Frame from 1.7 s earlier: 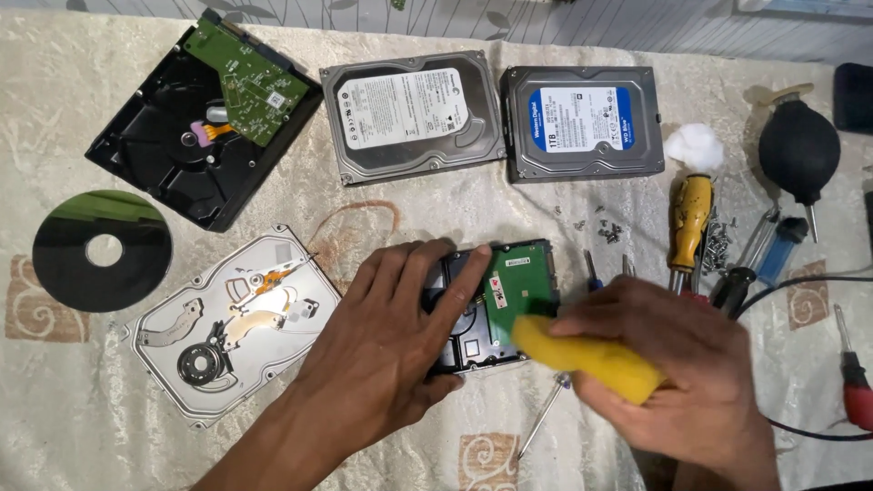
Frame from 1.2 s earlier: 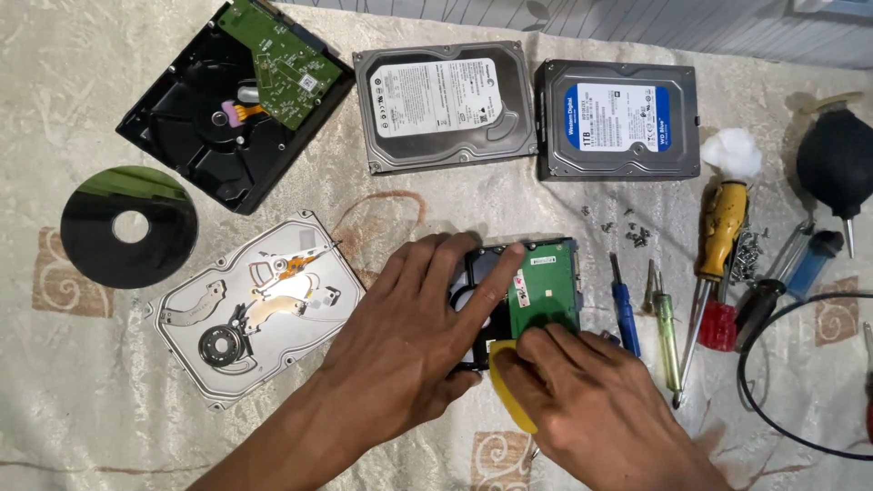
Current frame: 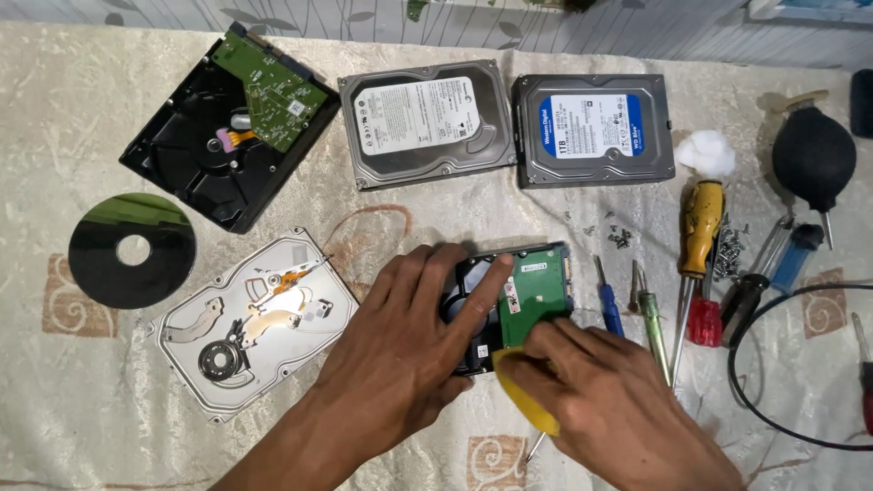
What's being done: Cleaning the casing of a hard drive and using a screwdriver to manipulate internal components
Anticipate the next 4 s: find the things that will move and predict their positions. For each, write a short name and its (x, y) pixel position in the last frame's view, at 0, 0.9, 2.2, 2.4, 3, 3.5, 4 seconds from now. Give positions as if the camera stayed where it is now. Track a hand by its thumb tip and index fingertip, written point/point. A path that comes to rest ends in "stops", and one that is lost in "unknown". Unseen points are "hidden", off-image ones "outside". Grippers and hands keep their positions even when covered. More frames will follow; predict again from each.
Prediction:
yellow sponge: (525, 391) (560, 271) (596, 279) (561, 365) outside (804, 157) (827, 163)
left hand: (462, 379)/(504, 257) (469, 389)/(496, 251) (470, 391)/(489, 240) (472, 391)/(492, 243) (458, 392)/(481, 248) (466, 394)/(491, 250) (465, 397)/(489, 253)
right hand: (541, 373)/(505, 362) (576, 304)/(538, 224) (624, 289)/(559, 240) (574, 371)/(549, 327) outside (828, 141)/(854, 112) (792, 246)/(794, 196)

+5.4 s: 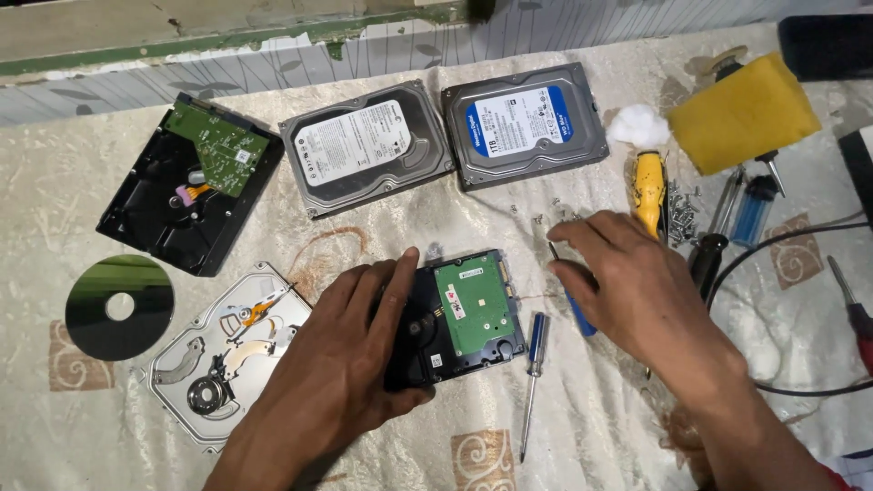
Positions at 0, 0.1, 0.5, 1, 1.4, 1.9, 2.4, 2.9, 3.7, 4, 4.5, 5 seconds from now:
long screwdriver with translucent blue handle: (532, 382) (532, 382) (532, 382) (532, 382) (532, 382) (532, 382) (532, 382) (532, 382) (532, 382) (533, 382) (590, 367) (676, 219)
small solid blue screwdriver: (576, 308) (558, 268) (580, 299) stops
left hand: (425, 396)/(412, 252) (425, 396)/(413, 255) (427, 399)/(412, 255) (429, 399)/(413, 256) (425, 402)/(414, 257) (429, 402)/(413, 258) (428, 396)/(414, 257) (426, 396)/(414, 257) (426, 398)/(413, 253) (427, 397)/(419, 251) (440, 396)/(421, 261) (441, 388)/(418, 256)
right hand: (555, 268)/(553, 232) (555, 276)/(552, 248) (590, 195)/(581, 180) (591, 215)/(563, 207) (598, 203)/(570, 197) (595, 202)/(565, 196) (571, 204)/(557, 187) (555, 206)/(551, 191) (613, 216)/(607, 206) (530, 346)/(552, 304) (588, 358)/(583, 303) (729, 198)/(747, 152)

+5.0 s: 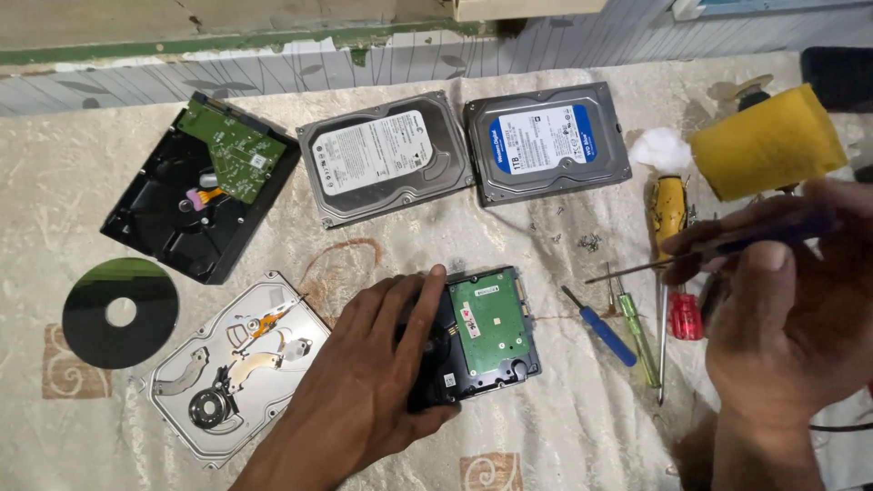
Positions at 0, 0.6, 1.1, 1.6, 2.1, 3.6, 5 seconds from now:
long screwdriver with translucent blue handle: (712, 251) (704, 288) (640, 327) (606, 338) (572, 335) (557, 338) (558, 340)
right hand: (777, 237)/(796, 190) (737, 284)/(740, 270) (655, 336)/(699, 318) (620, 348)/(625, 335) (581, 352)/(598, 318) (533, 352)/(592, 319) (561, 350)/(595, 334)

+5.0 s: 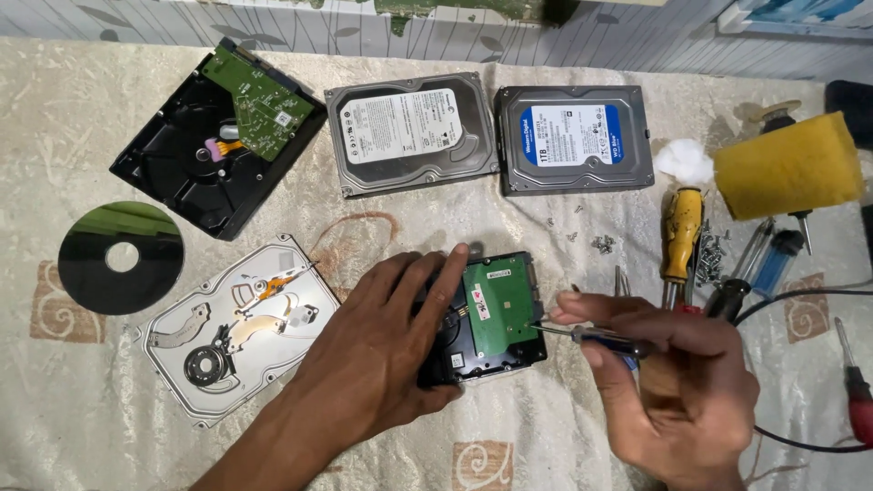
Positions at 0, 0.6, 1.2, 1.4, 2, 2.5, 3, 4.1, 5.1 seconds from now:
long screwdriver with translucent blue handle: (584, 334) (568, 316) (577, 335) (612, 341) (753, 316) (835, 306) (841, 291) (590, 342) hidden
left hand: (457, 398)/(463, 247) (457, 396)/(464, 249) (508, 348)/(531, 302) (527, 329)/(552, 305) (539, 328)/(503, 356) (630, 269)/(625, 248) (621, 250)/(617, 233) (492, 386)/(508, 259) (502, 393)/(532, 275)
right hand: (588, 345)/(626, 332) (575, 320)/(596, 302) (583, 346)/(592, 313) (638, 343)/(652, 316) (841, 333)/outside outside outside (601, 349)/(639, 322) (580, 411)/(518, 384)

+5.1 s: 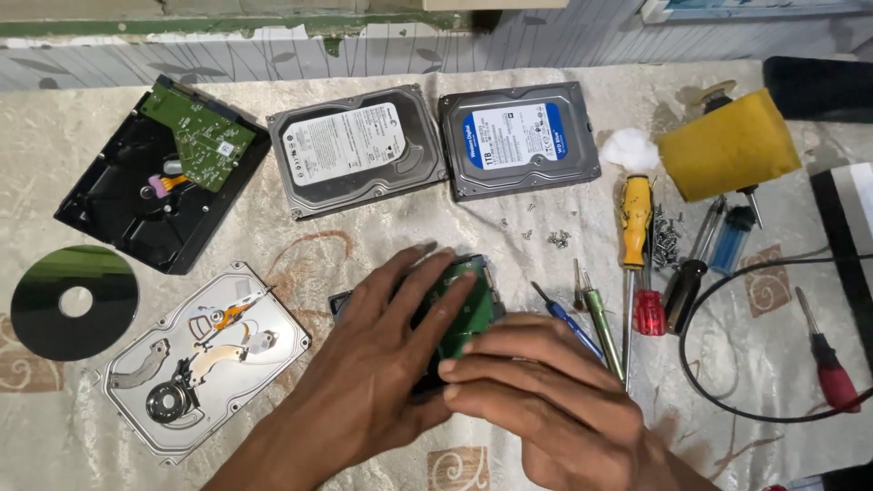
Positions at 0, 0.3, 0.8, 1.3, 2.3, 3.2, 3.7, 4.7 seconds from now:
long screwdriver with translucent blue handle: hidden hidden (516, 329) (565, 316) (764, 264) (551, 350) (482, 364) (489, 369)
left hand: (462, 397)/(472, 278) (511, 351)/(475, 362) (515, 351)/(519, 297) (462, 345)/(484, 322) (624, 235)/(571, 250) (451, 370)/(446, 258) (433, 392)/(434, 273) (433, 395)/(435, 278)
right hand: (499, 410)/(447, 389) (477, 399)/(482, 348) (493, 349)/(532, 288) (575, 313)/(610, 276) (823, 265)/(855, 245) (545, 359)/(568, 317) (483, 370)/(511, 339) (484, 374)/(516, 347)

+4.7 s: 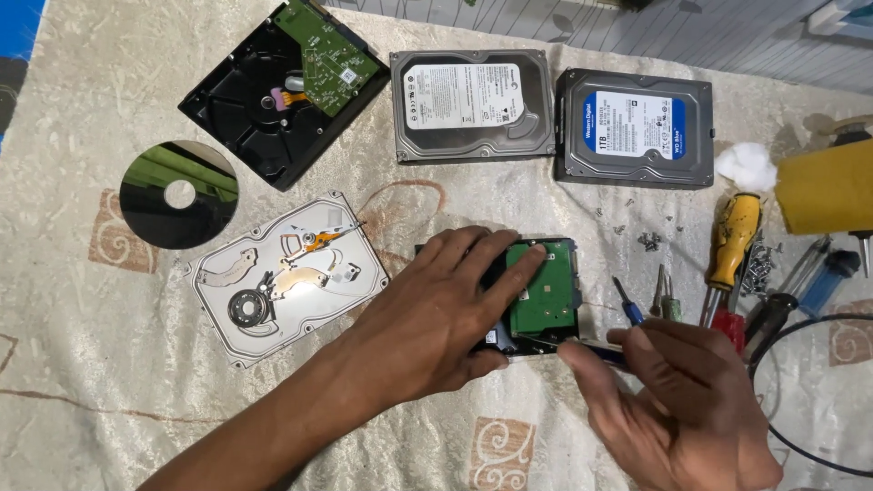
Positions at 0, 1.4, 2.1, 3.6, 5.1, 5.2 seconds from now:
long screwdriver with translucent blue handle: (580, 351) (580, 353) (745, 334) outside (575, 304) (577, 297)
left hand: (503, 364)/(541, 249) (558, 354)/(589, 305) (520, 338)/(511, 326) (669, 199)/(671, 216) (495, 371)/(538, 230) (496, 370)/(536, 227)
right hand: (572, 354)/(615, 335) (547, 350)/(578, 320) (768, 315)/(788, 299) outside (584, 317)/(582, 291) (579, 303)/(590, 283)

